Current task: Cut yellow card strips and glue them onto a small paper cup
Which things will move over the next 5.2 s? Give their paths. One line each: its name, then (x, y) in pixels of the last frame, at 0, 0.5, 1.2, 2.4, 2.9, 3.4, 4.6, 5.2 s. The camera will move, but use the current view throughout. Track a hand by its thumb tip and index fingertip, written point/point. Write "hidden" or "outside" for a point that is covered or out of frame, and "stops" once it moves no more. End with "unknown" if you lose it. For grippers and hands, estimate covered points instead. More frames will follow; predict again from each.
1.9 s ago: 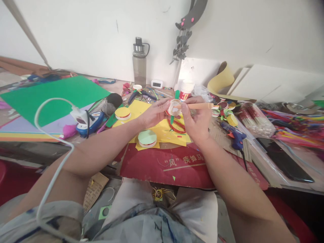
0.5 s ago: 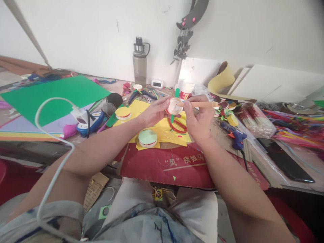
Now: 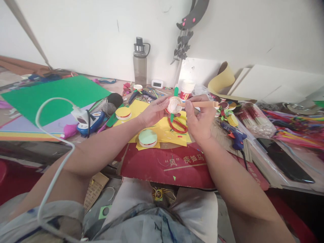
small paper cup with green strips: (175, 105) (175, 105) (175, 105) (176, 106) (172, 103) (166, 102) (149, 93) (148, 94)
orange marker pen: (199, 104) (199, 105) (197, 106) (200, 105) (208, 103) (200, 101) (176, 117) (168, 127)
left hand: (171, 99)/(177, 99) (172, 98)/(177, 98) (171, 98)/(177, 97) (172, 100)/(177, 99) (169, 94)/(178, 97) (163, 97)/(170, 99) (144, 86)/(149, 89) (144, 86)/(147, 91)
right hand: (187, 101)/(186, 106) (185, 103)/(184, 107) (184, 104)/(183, 108) (185, 102)/(183, 106) (197, 98)/(192, 98) (188, 98)/(182, 100) (171, 112)/(168, 109) (166, 118)/(160, 117)

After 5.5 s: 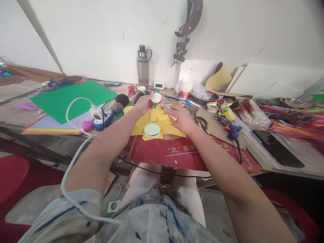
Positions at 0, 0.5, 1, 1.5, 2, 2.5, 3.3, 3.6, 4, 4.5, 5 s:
small paper cup with green strips: (156, 99) (161, 107) (162, 106) (157, 112) stops
orange marker pen: (172, 117) (170, 121) (165, 121) stops
left hand: (154, 93)/(156, 97) (160, 103)/(159, 105) (161, 102)/(160, 101) (159, 106)/(154, 111) (146, 79)/(146, 85) (160, 98)/(159, 102) (162, 104)/(161, 108) (162, 105)/(161, 109) (167, 105)/(166, 108) (164, 121)/(165, 117) (155, 135)/(163, 126)
right hand: (169, 115)/(163, 116) (165, 129)/(163, 122) (163, 129)/(162, 124) (167, 121)/(167, 122) (178, 106)/(177, 109) (167, 121)/(168, 117) (170, 122)/(170, 123) (169, 121)/(168, 120) (166, 135)/(164, 126) (168, 129)/(167, 132) (167, 124)/(167, 128)

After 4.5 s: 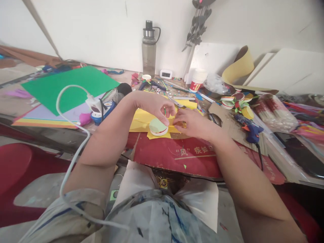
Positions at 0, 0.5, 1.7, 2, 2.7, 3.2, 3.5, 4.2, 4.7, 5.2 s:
round cup piece with light green top: (158, 127) (161, 124) (161, 115) (166, 103) (167, 100) (169, 111) (169, 112) stops
large yellow card sheet: (147, 120) (147, 120) (147, 120) (147, 120) (153, 117) (152, 119) (152, 119) (151, 119) (154, 113) (154, 99)
left hand: (173, 117)/(174, 112) (161, 133)/(170, 122) (163, 117)/(169, 113) (167, 104)/(173, 101) (169, 101)/(174, 96) (171, 113)/(177, 109) unknown
right hand: (176, 126)/(174, 128) (175, 121)/(175, 124) (170, 132)/(167, 128) (175, 132)/(170, 130) (180, 126)/(180, 130) (167, 131)/(167, 128) (165, 131)/(164, 133) (165, 128)/(164, 127) stops

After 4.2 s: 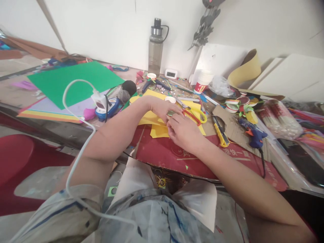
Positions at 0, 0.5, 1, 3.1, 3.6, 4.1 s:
large yellow card sheet: (154, 118) (159, 112) (159, 98) stops

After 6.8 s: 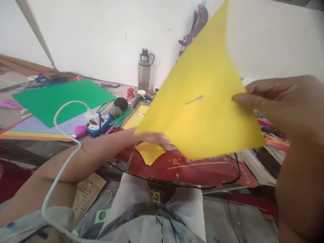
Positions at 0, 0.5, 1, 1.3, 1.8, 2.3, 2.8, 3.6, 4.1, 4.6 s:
large yellow card sheet: (202, 101) (196, 62) (181, 83) (183, 92) (186, 80) (173, 75) (145, 79) (156, 101) (175, 96) (162, 77)
small yellow card scrap: (150, 152) (150, 152) (150, 152) (150, 152) (150, 152) (150, 152) (149, 153) (156, 139) stops
right hand: (234, 100)/(246, 99) (209, 88)/(210, 90) (201, 97)/(200, 98) (203, 96)/(203, 97) (195, 102)/(194, 97) (199, 102)/(208, 90) (152, 165)/(147, 156) (184, 111)/(180, 117) (190, 102)/(197, 93) (187, 104)/(186, 102)

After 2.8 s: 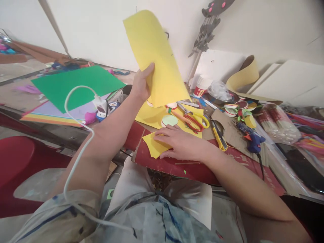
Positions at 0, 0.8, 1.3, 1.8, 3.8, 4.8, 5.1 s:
orange marker pen: (184, 119) (184, 119) (184, 119) (184, 119) (195, 103) (185, 90) (189, 92)
large yellow card sheet: (154, 59) (166, 87) (191, 80) (175, 55) (168, 94) (170, 119) (170, 119)
small yellow card scrap: (156, 145) (164, 131) (164, 131) (164, 131) (164, 131) hidden hidden
small clear marker cap: hidden hidden hidden hidden hidden (187, 94) (203, 91)
left hand: (153, 63)/(157, 62) (165, 71)/(164, 70) (173, 81)/(173, 76) (146, 50)/(145, 38) (154, 78)/(144, 66) (189, 89)/(186, 94) (193, 94)/(187, 100)
right hand: (157, 158)/(153, 148) (201, 99)/(195, 106) (209, 88)/(218, 78) (204, 91)/(203, 89) (194, 106)/(199, 113) (186, 95)/(182, 96) (205, 84)/(205, 88)

